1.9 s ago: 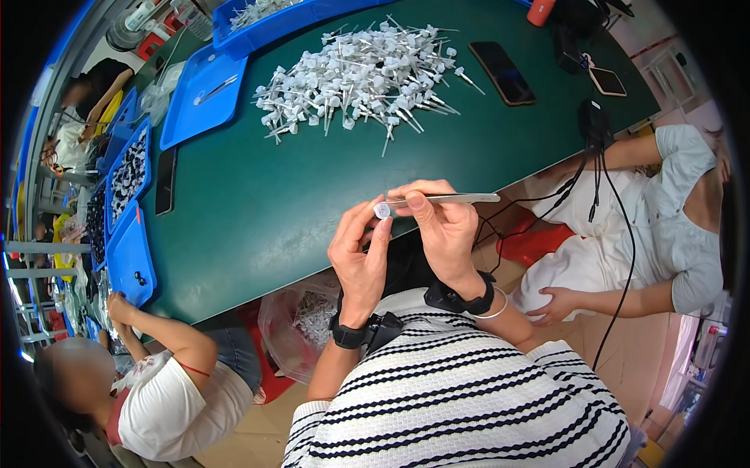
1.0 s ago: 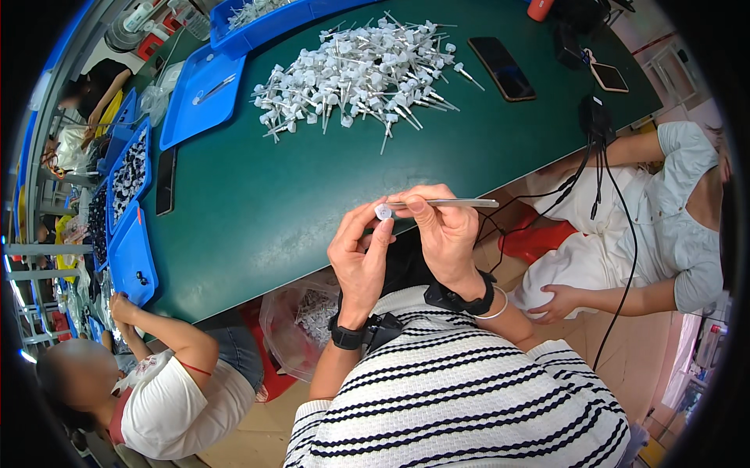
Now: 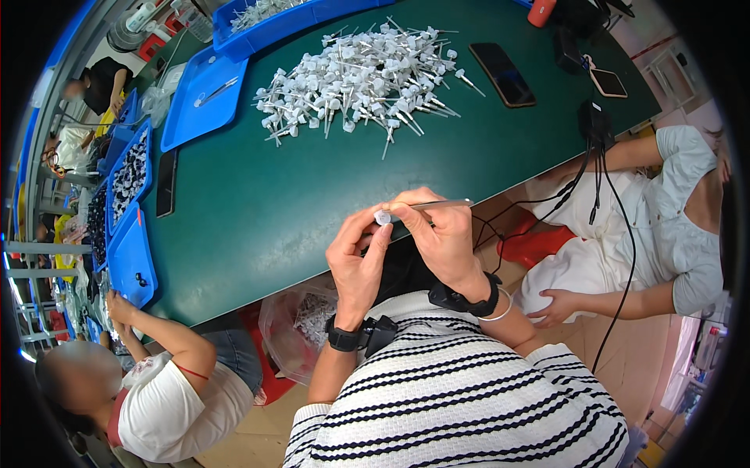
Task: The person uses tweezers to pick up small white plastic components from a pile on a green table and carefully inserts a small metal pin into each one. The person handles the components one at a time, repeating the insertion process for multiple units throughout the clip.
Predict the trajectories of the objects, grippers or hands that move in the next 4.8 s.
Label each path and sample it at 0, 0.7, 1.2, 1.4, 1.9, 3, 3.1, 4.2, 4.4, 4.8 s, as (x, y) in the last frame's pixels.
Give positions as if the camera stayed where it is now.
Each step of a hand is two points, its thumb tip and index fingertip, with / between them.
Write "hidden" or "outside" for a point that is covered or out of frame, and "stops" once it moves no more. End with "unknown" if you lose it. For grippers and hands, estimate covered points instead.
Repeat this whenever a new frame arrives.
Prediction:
metal tweezers: (431, 205) (442, 209) (446, 203) (462, 194) (449, 181) (441, 221) (440, 221) (437, 210) stops
white plastic component with metal pin: (382, 218) (369, 214) (362, 217) (326, 294) hidden hidden hidden hidden hidden hidden
left hand: (386, 226)/(379, 205) (375, 225)/(366, 202) (366, 227)/(362, 205) (329, 301)/(325, 275) (347, 145)/(356, 128) (381, 224)/(370, 212) (384, 228)/(374, 212) stops
right hand: (395, 206)/(397, 206) (402, 206)/(402, 203) (413, 202)/(408, 199) (428, 193)/(423, 192) (426, 177)/(421, 179) (408, 220)/(400, 209) (409, 218)/(401, 208) (407, 207)/(397, 203) stops

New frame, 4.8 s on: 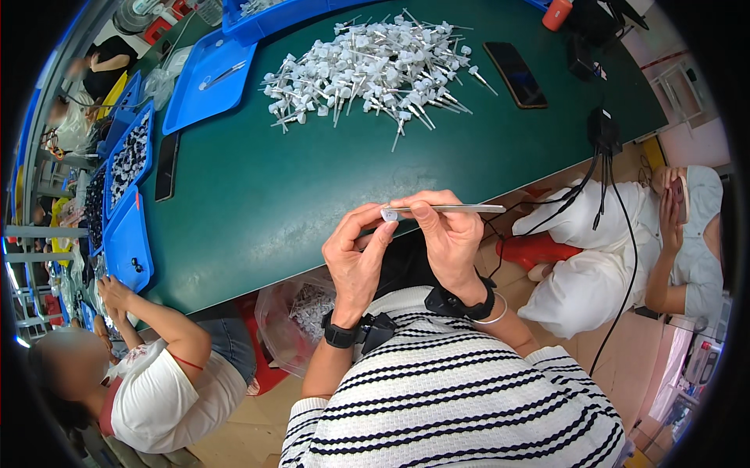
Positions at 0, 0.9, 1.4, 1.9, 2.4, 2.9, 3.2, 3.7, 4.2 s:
metal tweezers: (448, 208) (438, 212) (448, 202) (448, 202) (448, 205) (447, 206) (445, 206) (442, 203) (433, 203)
right hand: (416, 203)/(406, 199) (400, 208)/(398, 207) (416, 198)/(406, 196) (416, 198)/(405, 196) (416, 200)/(408, 198) (414, 201)/(407, 199) (409, 203)/(405, 200) (404, 201)/(405, 203) (398, 203)/(401, 204)

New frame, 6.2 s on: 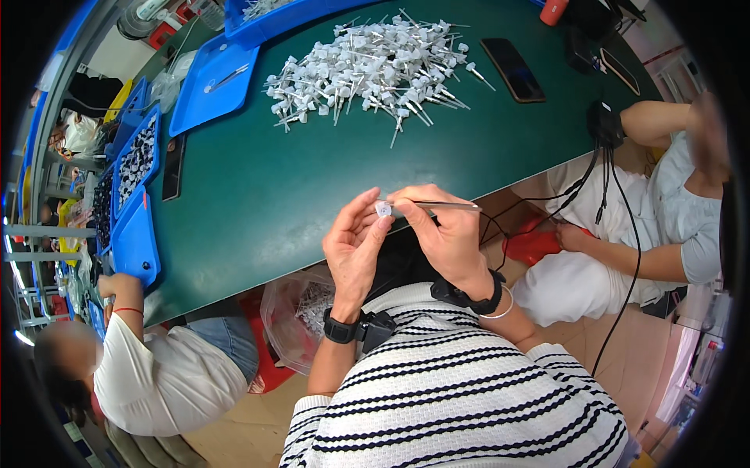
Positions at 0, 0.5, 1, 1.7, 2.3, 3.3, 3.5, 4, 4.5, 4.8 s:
metal tweezers: (435, 205) (447, 270) (432, 459) (537, 227) (500, 195) (457, 202) (454, 206) (452, 190) (452, 203) (452, 198)
white plastic component with metal pin: (383, 208) (377, 208) (294, 315) hidden hidden hidden hidden hidden hidden hidden
left hand: (386, 218)/(376, 194) (382, 219)/(372, 198) (295, 318)/(285, 302) (387, 120)/(377, 125) (402, 125)/(381, 130) (396, 213)/(394, 196) (393, 215)/(393, 198) stops
right hand: (397, 202)/(401, 197) (464, 286)/(447, 264) outside (493, 226)/(496, 178) (459, 190)/(462, 162) (423, 199)/(416, 188) (420, 202)/(412, 193) (429, 187)/(415, 186) (424, 198)/(414, 192) (426, 194)/(414, 187)

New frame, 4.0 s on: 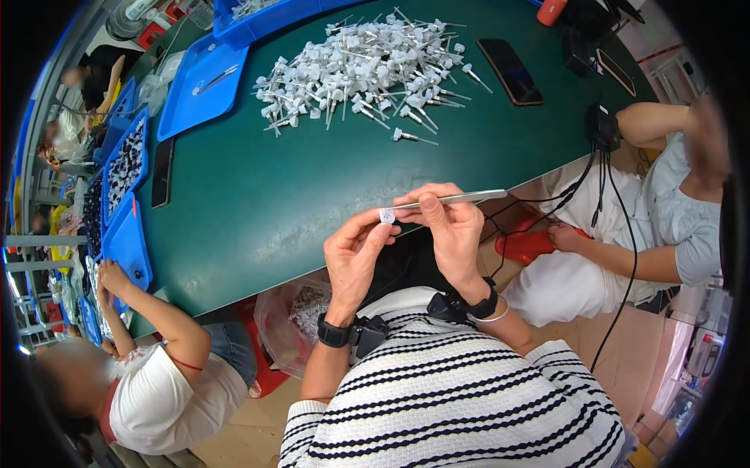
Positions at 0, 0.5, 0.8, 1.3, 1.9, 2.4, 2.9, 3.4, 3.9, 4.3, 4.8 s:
right hand: (426, 196)/(411, 195) (422, 209)/(410, 201) (423, 204)/(411, 196) (424, 202)/(412, 195) (424, 201)/(412, 196) (422, 200)/(410, 197) (416, 200)/(405, 197) (405, 205)/(400, 203) (403, 205)/(398, 203) (410, 205)/(401, 199) (411, 204)/(400, 200)

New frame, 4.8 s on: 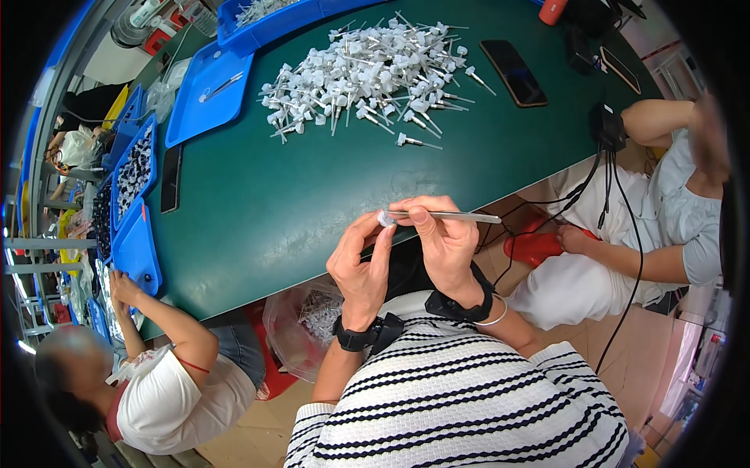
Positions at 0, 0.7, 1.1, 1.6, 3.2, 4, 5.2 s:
metal tweezers: (445, 215) (443, 215) (442, 212) (440, 212) (468, 149) (433, 178) (439, 222)
white plastic component with metal pin: (405, 139) (405, 139) (405, 139) (405, 139) (405, 139) (370, 211) (377, 216)
left hand: (388, 228)/(381, 214) (387, 232)/(380, 214) (388, 229)/(381, 212) (387, 229)/(379, 212) (313, 289)/(305, 273) (367, 216)/(373, 198) (383, 226)/(376, 207)
right hand: (415, 209)/(404, 206) (408, 212)/(402, 209) (408, 207)/(401, 210) (405, 209)/(400, 208) (440, 149)/(441, 149) (427, 174)/(410, 182) (403, 217)/(396, 206)

